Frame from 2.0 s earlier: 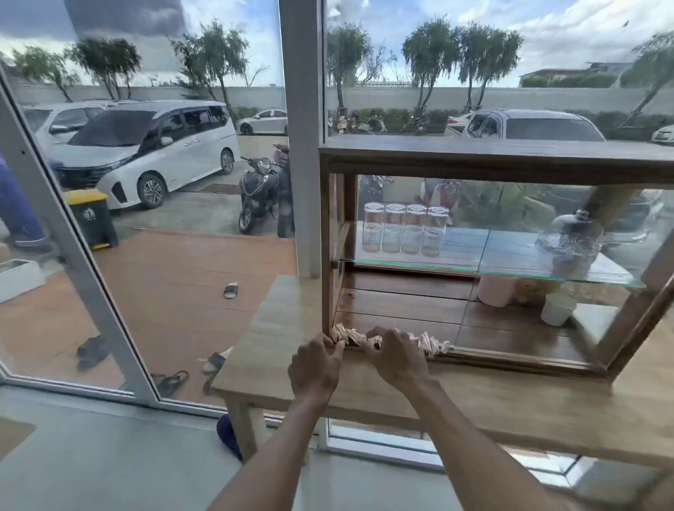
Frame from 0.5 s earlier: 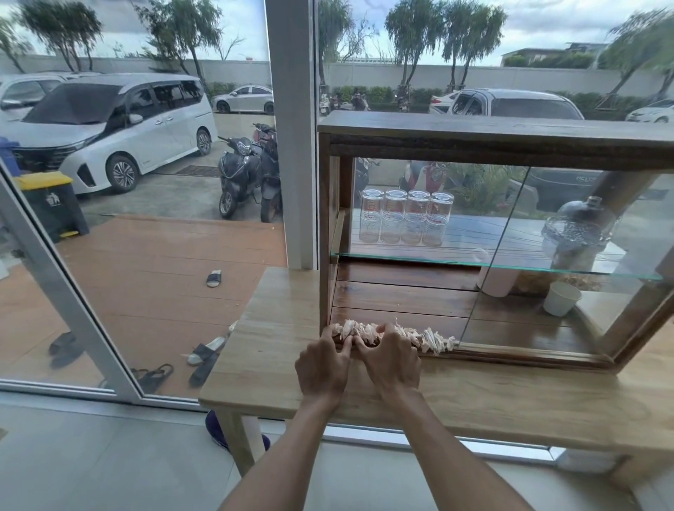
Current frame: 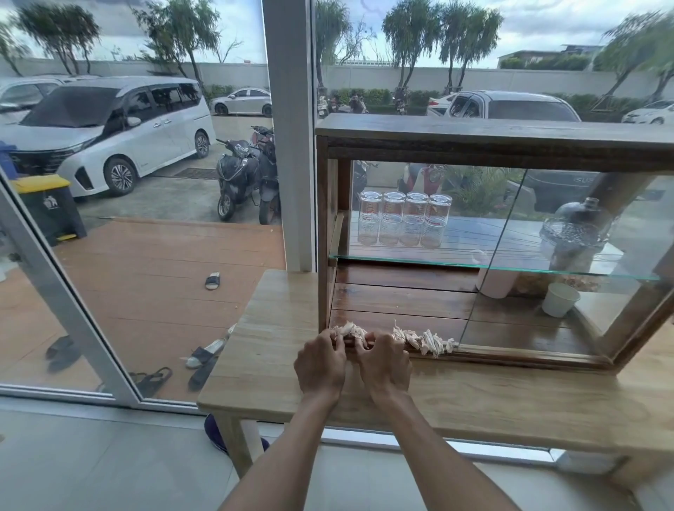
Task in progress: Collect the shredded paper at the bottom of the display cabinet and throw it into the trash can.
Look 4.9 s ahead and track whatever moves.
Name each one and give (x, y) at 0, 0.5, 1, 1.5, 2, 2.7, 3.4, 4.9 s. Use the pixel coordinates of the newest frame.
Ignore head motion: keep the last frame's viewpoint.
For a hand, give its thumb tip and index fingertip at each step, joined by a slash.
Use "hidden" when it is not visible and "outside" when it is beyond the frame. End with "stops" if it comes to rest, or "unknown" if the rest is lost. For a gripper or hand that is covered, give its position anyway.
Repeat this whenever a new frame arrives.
shredded paper clump: (340, 332) (338, 333) (307, 367) (182, 472) outside outside outside hidden
shredded paper clump: (359, 333) (364, 333) (337, 358) (222, 452) outside outside outside hidden
left hand: (340, 332)/(336, 334) (335, 338)/(335, 342) (303, 374)/(300, 372) (167, 491)/(165, 489) outside outside outside (387, 384)/(380, 391)
right hand: (358, 337)/(364, 339) (364, 339)/(369, 338) (337, 373)/(344, 360) (211, 478)/(224, 460) outside outside outside (454, 399)/(455, 396)

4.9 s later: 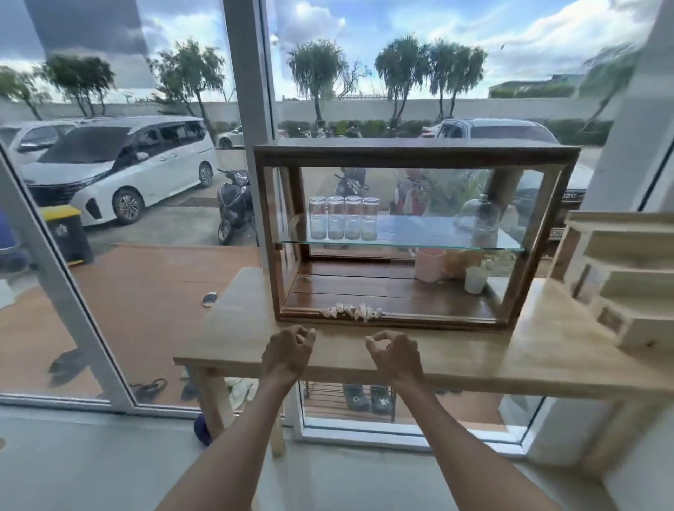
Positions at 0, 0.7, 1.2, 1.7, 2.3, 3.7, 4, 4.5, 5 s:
shredded paper clump: (331, 312) (326, 310) (321, 305) (326, 302) (320, 300) (289, 313) (236, 352) (136, 472) outside
shredded paper clump: (343, 310) (343, 307) (340, 304) (339, 303) (340, 297) (314, 303) (259, 337) (167, 448) outside
left hand: (314, 329)/(311, 337) (342, 309)/(326, 315) (335, 305)/(317, 307) (329, 304)/(324, 307) (324, 303)/(321, 308) (294, 319)/(291, 321) (242, 355)/(240, 362) (145, 473)/(144, 484) outside
right hand: (363, 339)/(369, 340) (338, 303)/(352, 308) (333, 302)/(350, 307) (338, 304)/(344, 305) (333, 292)/(341, 299) (312, 304)/(318, 310) (258, 338)/(266, 344) (171, 453)/(183, 457) outside

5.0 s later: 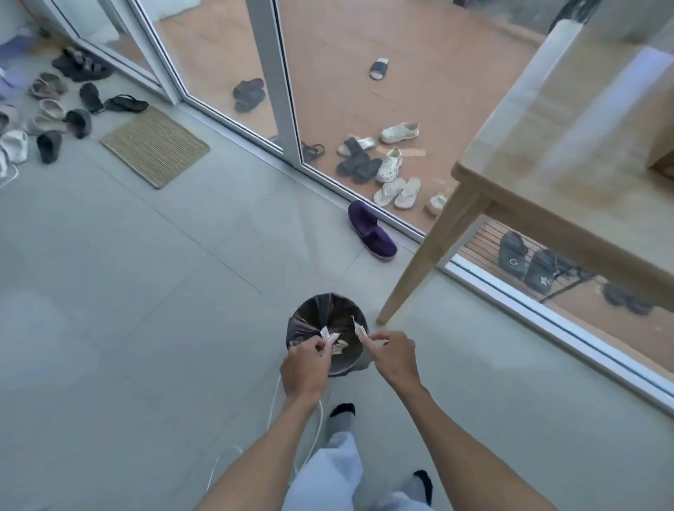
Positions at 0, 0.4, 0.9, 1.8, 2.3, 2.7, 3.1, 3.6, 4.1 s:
shredded paper clump: (329, 335) (333, 332) (336, 350) hidden hidden hidden hidden hidden hidden
shredded paper clump: (359, 330) (342, 323) (343, 344) hidden hidden hidden hidden hidden hidden
left hand: (331, 338)/(326, 348) (328, 326)/(325, 324) (328, 309)/(326, 309) outside/(671, 253) outside outside outside outside outside
right hand: (359, 328)/(362, 341) (350, 327)/(352, 329) (375, 314)/(373, 311) outside outside outside outside outside outside

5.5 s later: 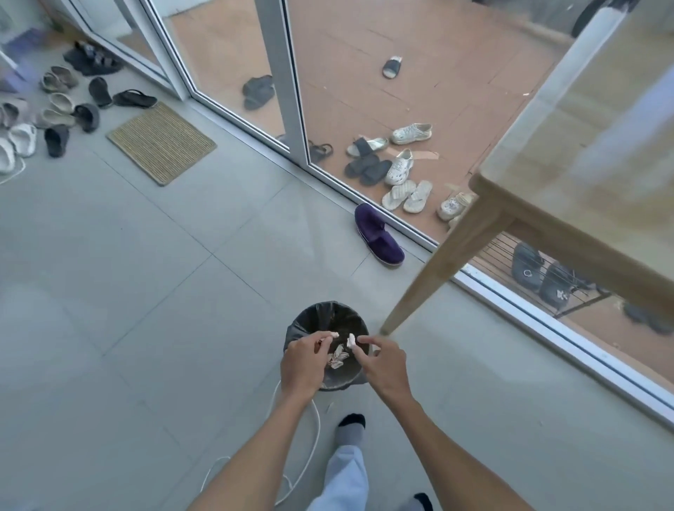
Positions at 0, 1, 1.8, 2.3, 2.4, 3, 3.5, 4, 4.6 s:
left hand: (329, 335)/(334, 335) (465, 308)/(448, 305) outside outside outside outside outside outside outside
right hand: (354, 347)/(355, 342) (529, 314)/(528, 304) outside outside outside outside outside outside outside

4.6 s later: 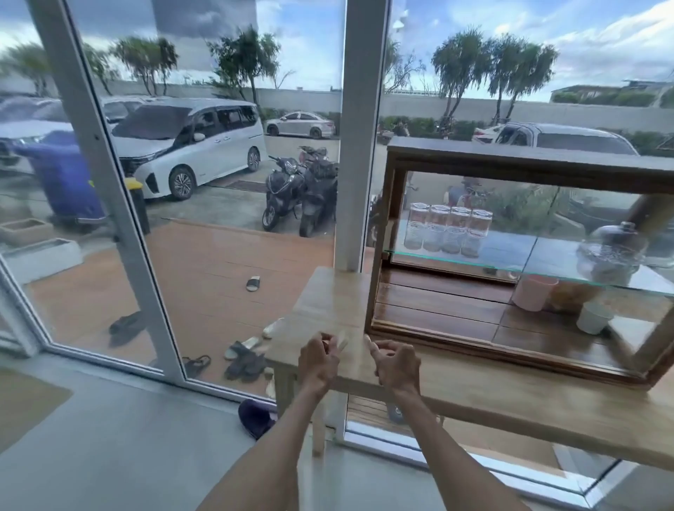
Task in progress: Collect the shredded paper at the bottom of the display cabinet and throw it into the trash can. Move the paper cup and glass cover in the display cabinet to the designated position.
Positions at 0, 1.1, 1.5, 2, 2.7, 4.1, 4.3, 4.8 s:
shredded paper clump: (340, 343) outside outside outside outside hidden hidden hidden
shredded paper clump: (368, 339) outside outside outside outside hidden hidden hidden
left hand: (336, 336)/(335, 341) outside outside outside outside (423, 369)/(411, 356) (439, 380)/(417, 362) (437, 378)/(417, 351)
right hand: (367, 338)/(369, 346) outside outside outside outside (510, 342)/(509, 345) (575, 324)/(574, 319) (640, 306)/outside

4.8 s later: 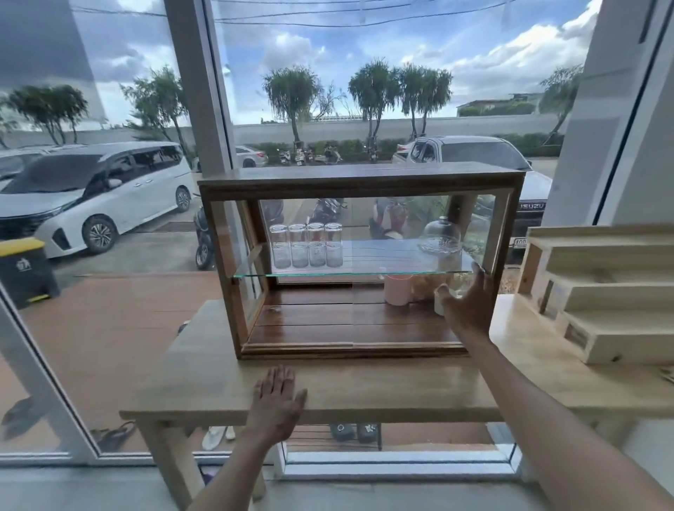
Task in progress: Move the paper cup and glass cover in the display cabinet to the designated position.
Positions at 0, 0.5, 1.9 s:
sliding glass cabinet door: (421, 272) (365, 272) (308, 275)
right hand: (441, 286)/(471, 265) (378, 314)/(419, 269) (355, 321)/(363, 297)

